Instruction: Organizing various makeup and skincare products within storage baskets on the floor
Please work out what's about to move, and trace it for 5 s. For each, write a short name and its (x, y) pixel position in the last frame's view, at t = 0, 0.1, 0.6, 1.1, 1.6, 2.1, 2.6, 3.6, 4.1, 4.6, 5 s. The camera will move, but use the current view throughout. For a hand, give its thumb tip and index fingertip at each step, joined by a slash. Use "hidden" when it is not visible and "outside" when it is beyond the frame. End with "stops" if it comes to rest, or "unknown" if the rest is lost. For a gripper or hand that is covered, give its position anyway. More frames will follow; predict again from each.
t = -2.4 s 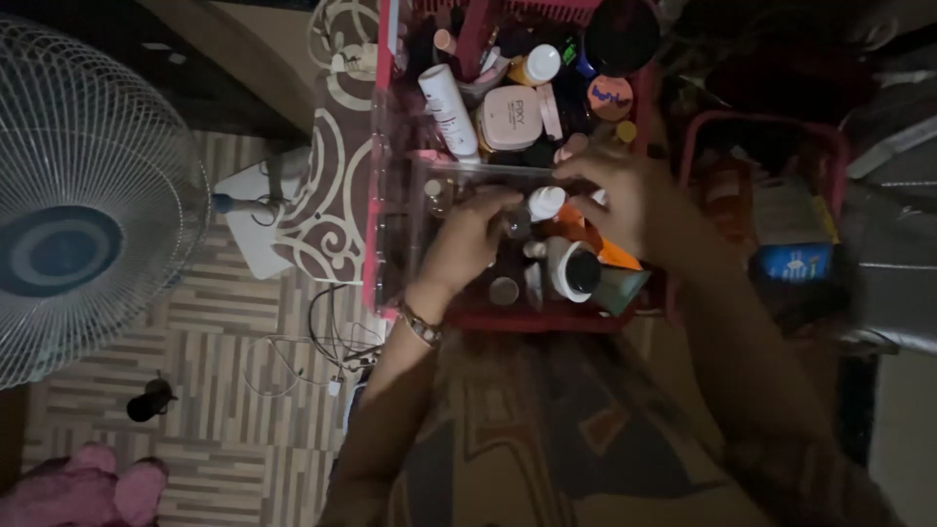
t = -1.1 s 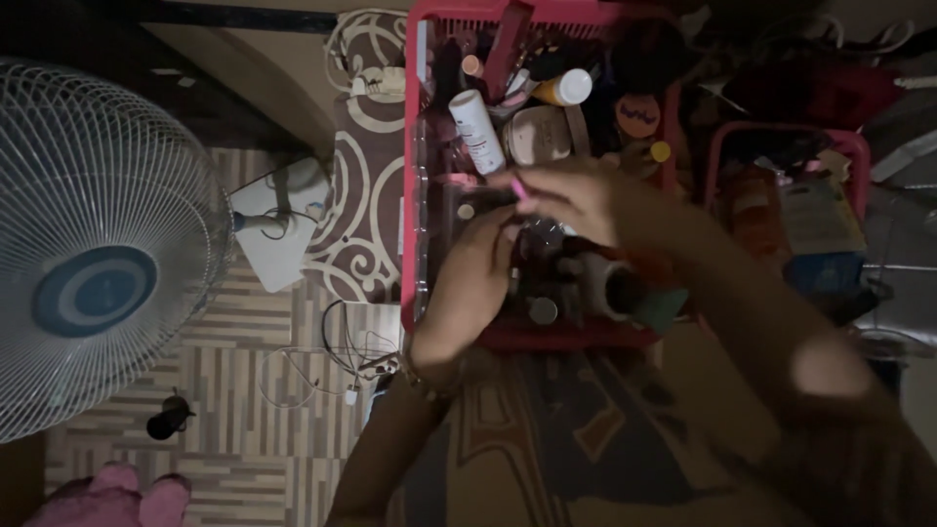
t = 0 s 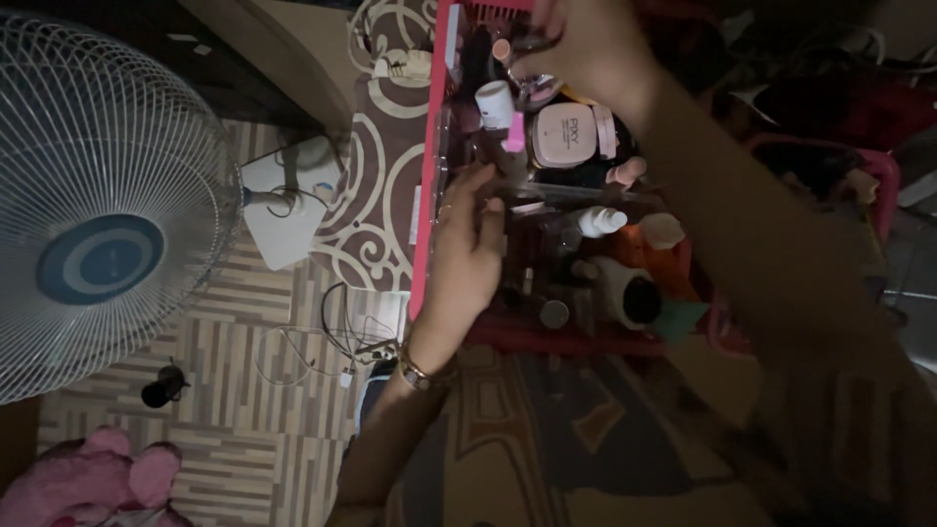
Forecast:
left hand: (492, 201)/(488, 168) (493, 201)/(490, 164) (489, 200)/(489, 163) (489, 205)/(493, 171) (492, 202)/(494, 170) (490, 206)/(492, 167) (486, 260)/(499, 206) (524, 251)/(521, 221) (537, 248)/(532, 220) (505, 244)/(524, 213) (527, 222)/(533, 204)
right hand: (521, 72)/(541, 25) (510, 77)/(510, 54) (503, 247)/(503, 239) (529, 258)/(520, 255) (570, 66)/(589, 30) (553, 242)/(546, 241) (548, 261)/(537, 262) (534, 214)/(530, 205) (531, 201)/(530, 197) (549, 207)/(541, 201) (632, 152)/(633, 131)

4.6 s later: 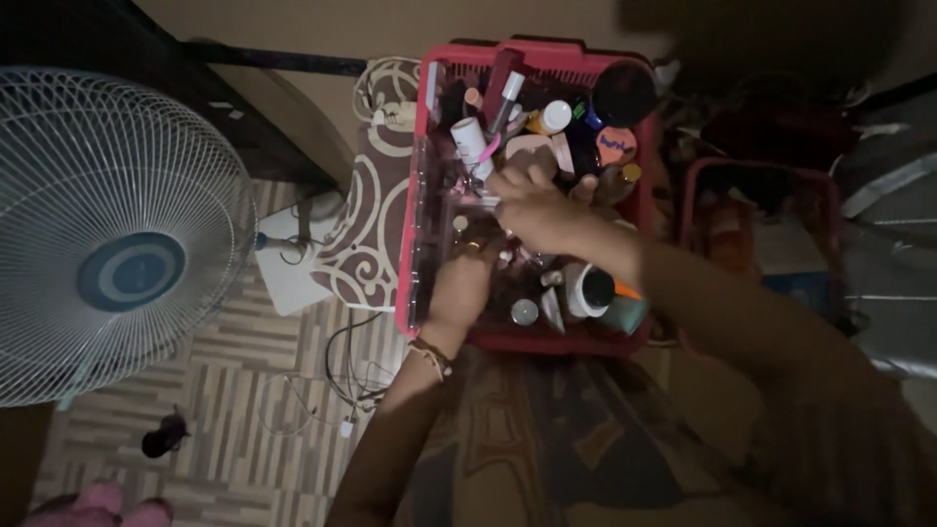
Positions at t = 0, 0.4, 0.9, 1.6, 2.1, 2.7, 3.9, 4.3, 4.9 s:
round pink compact: hidden (568, 168) (617, 180) (611, 199) (613, 200) (620, 199) (612, 196) (609, 197) (599, 203)
left hand: (483, 264)/(499, 236) (501, 242)/(505, 227) (549, 234)/(538, 220) (550, 257)/(548, 239) (551, 257)/(532, 246) (542, 263)/(550, 242) (507, 272)/(504, 264) (524, 255)/(528, 229) (481, 289)/(484, 296)
right hand: (519, 228)/(513, 224) (581, 173)/(581, 157) (637, 179)/(634, 156) (631, 198)/(627, 176) (632, 200)/(630, 179) (642, 198)/(638, 179) (632, 194)/(629, 171) (631, 195)/(629, 173) (623, 197)/(618, 180)

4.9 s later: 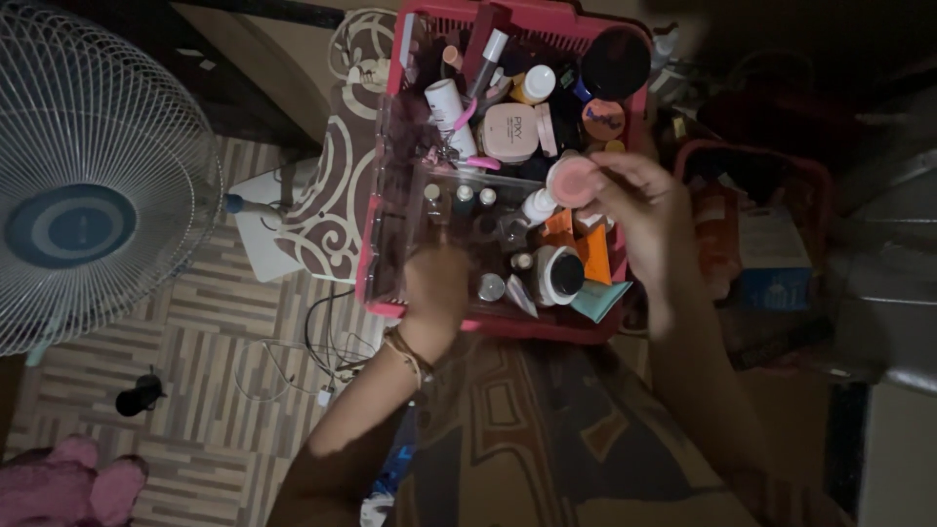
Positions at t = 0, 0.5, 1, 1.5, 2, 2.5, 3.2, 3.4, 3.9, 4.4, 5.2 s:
round pink compact: (572, 181) (571, 187) (576, 187) (580, 183) (579, 182) (653, 144) hidden hidden hidden hidden hidden
left hand: (453, 266)/(456, 273) (502, 245)/(492, 237) (436, 214)/(445, 178) (443, 238)/(450, 210) (483, 210)/(483, 168) (481, 171)/(487, 151) (370, 178)/(375, 160) (346, 184)/(349, 171) (479, 171)/(486, 143) (621, 167)/(623, 153) (610, 161)/(617, 142)
right hand: (597, 177)/(594, 158) (592, 184)/(589, 170) (596, 182)/(593, 168) (602, 179)/(601, 165) (600, 184)/(601, 165) (654, 142)/(655, 137) (631, 122)/(628, 99) (513, 180)/(503, 156) (538, 113)/(537, 96) (639, 198)/(650, 155) (621, 190)/(625, 134)

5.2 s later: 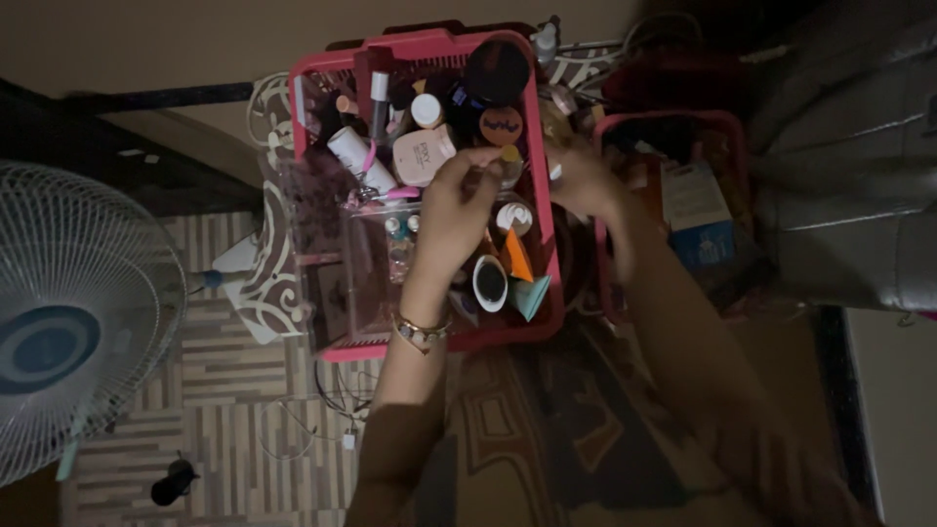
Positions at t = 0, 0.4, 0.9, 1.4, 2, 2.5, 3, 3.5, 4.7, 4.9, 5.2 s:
large pale yellow tube: (556, 129) (572, 99) (590, 102) (339, 196) (354, 255) (362, 254) (353, 250) (350, 263) stops
small clear spray bottle: (546, 41) (546, 41) hidden hidden hidden hidden hidden hidden (477, 203) (427, 294) hidden
left hand: (493, 172)/(497, 152) (482, 177)/(487, 157) (513, 143)/(525, 140) (427, 214)/(330, 151) (427, 288)/(357, 213) (424, 285)/(364, 213) (422, 282)/(367, 227) (440, 258)/(426, 225) (436, 238)/(432, 211) (373, 260)/(373, 232) (332, 273)/(337, 254)
right hand: (536, 188)/(525, 135) (563, 140)/(579, 99) (634, 170)/(652, 102) (438, 264)/(429, 171) (374, 275)/(329, 190) (383, 266)/(345, 194) (360, 290)/(326, 217) (578, 69)/(576, 40) (513, 214)/(484, 195) (436, 304)/(413, 286) (421, 317)/(397, 303)

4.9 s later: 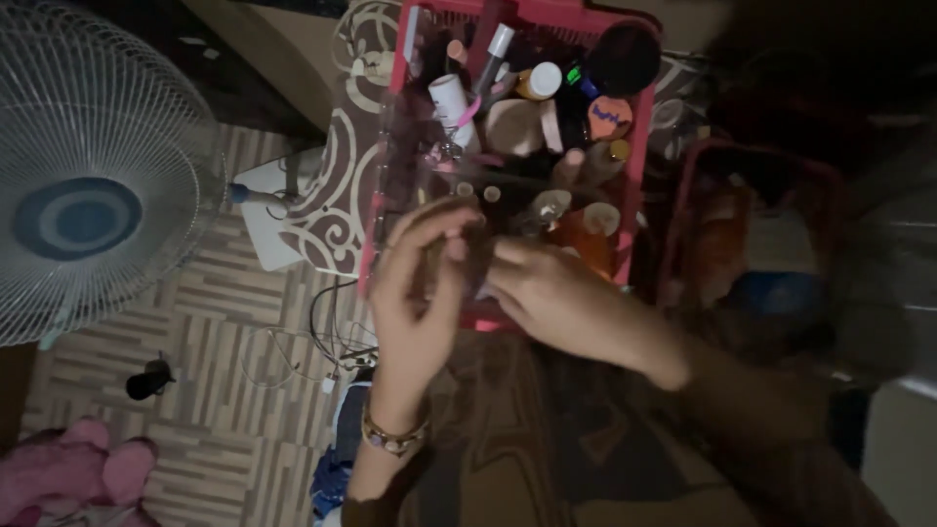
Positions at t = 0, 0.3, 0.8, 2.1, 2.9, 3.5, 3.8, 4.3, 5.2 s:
small clear spray bottle: (486, 285) hidden hidden hidden hidden (466, 292) (466, 292) (466, 292) hidden
orange tube with white cap: hidden hidden hidden (349, 276) (428, 295) (425, 286) (420, 285) (411, 284) (411, 284)
left hand: (456, 243)/(464, 212) (397, 242)/(405, 222) (408, 242)/(414, 222) (339, 304)/(329, 252) (442, 325)/(416, 266) (434, 300)/(403, 256) (431, 289)/(407, 245) (442, 147)/(433, 108) (417, 51)/(418, 31)
right hand: (492, 297)/(473, 273) (467, 304)/(445, 284) (435, 309)/(430, 299) (425, 322)/(438, 283) (473, 308)/(464, 291) (497, 295)/(492, 271) (643, 150)/(657, 120) (581, 125)/(587, 91) (703, 103)/(729, 103)

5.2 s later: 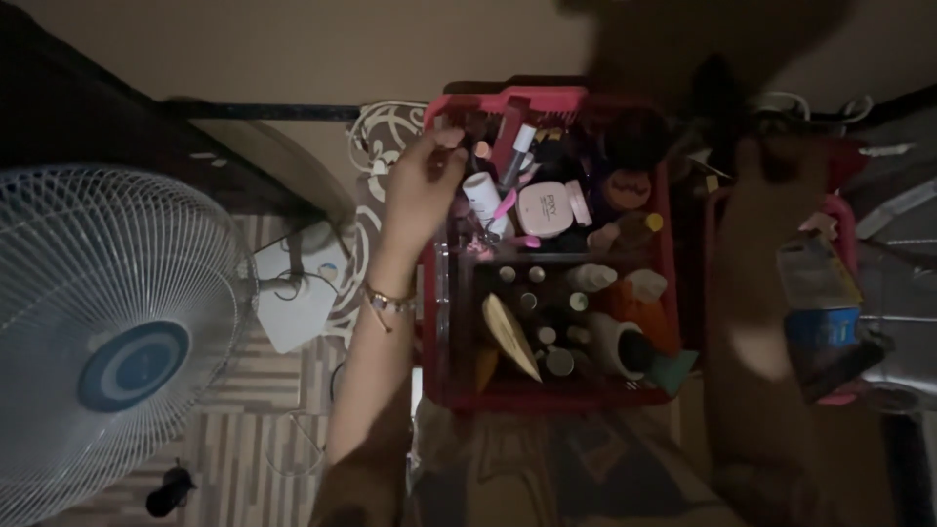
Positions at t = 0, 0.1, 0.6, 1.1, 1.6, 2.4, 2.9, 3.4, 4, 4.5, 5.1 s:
long maroon cosmetic box: (509, 132) (509, 132) (509, 132) (494, 159) (498, 153) hidden hidden hidden (697, 97) (697, 97) hidden
peach-capped makeup tube: (482, 151) (482, 151) (482, 151) (482, 151) (479, 136) hidden hidden hidden (668, 96) stops
left hand: (460, 153)/(457, 134) (473, 149)/(465, 132) (459, 139)/(469, 122) (433, 135)/(439, 126) (432, 138)/(438, 124) (528, 44)/(540, 26) (364, 84)/(374, 73) (424, 116)/(431, 101) (444, 162)/(436, 139) (454, 153)/(453, 132) (527, 142)/(533, 111)
right hand: (718, 159)/(742, 156) (699, 172)/(712, 176) (667, 126)/(679, 110) (507, 200)/(464, 137) (505, 188)/(470, 116) (694, 121)/(728, 21) (682, 156)/(692, 81) (671, 161)/(672, 88) (497, 169)/(490, 156) (475, 158)/(470, 140) (730, 92)/(741, 70)

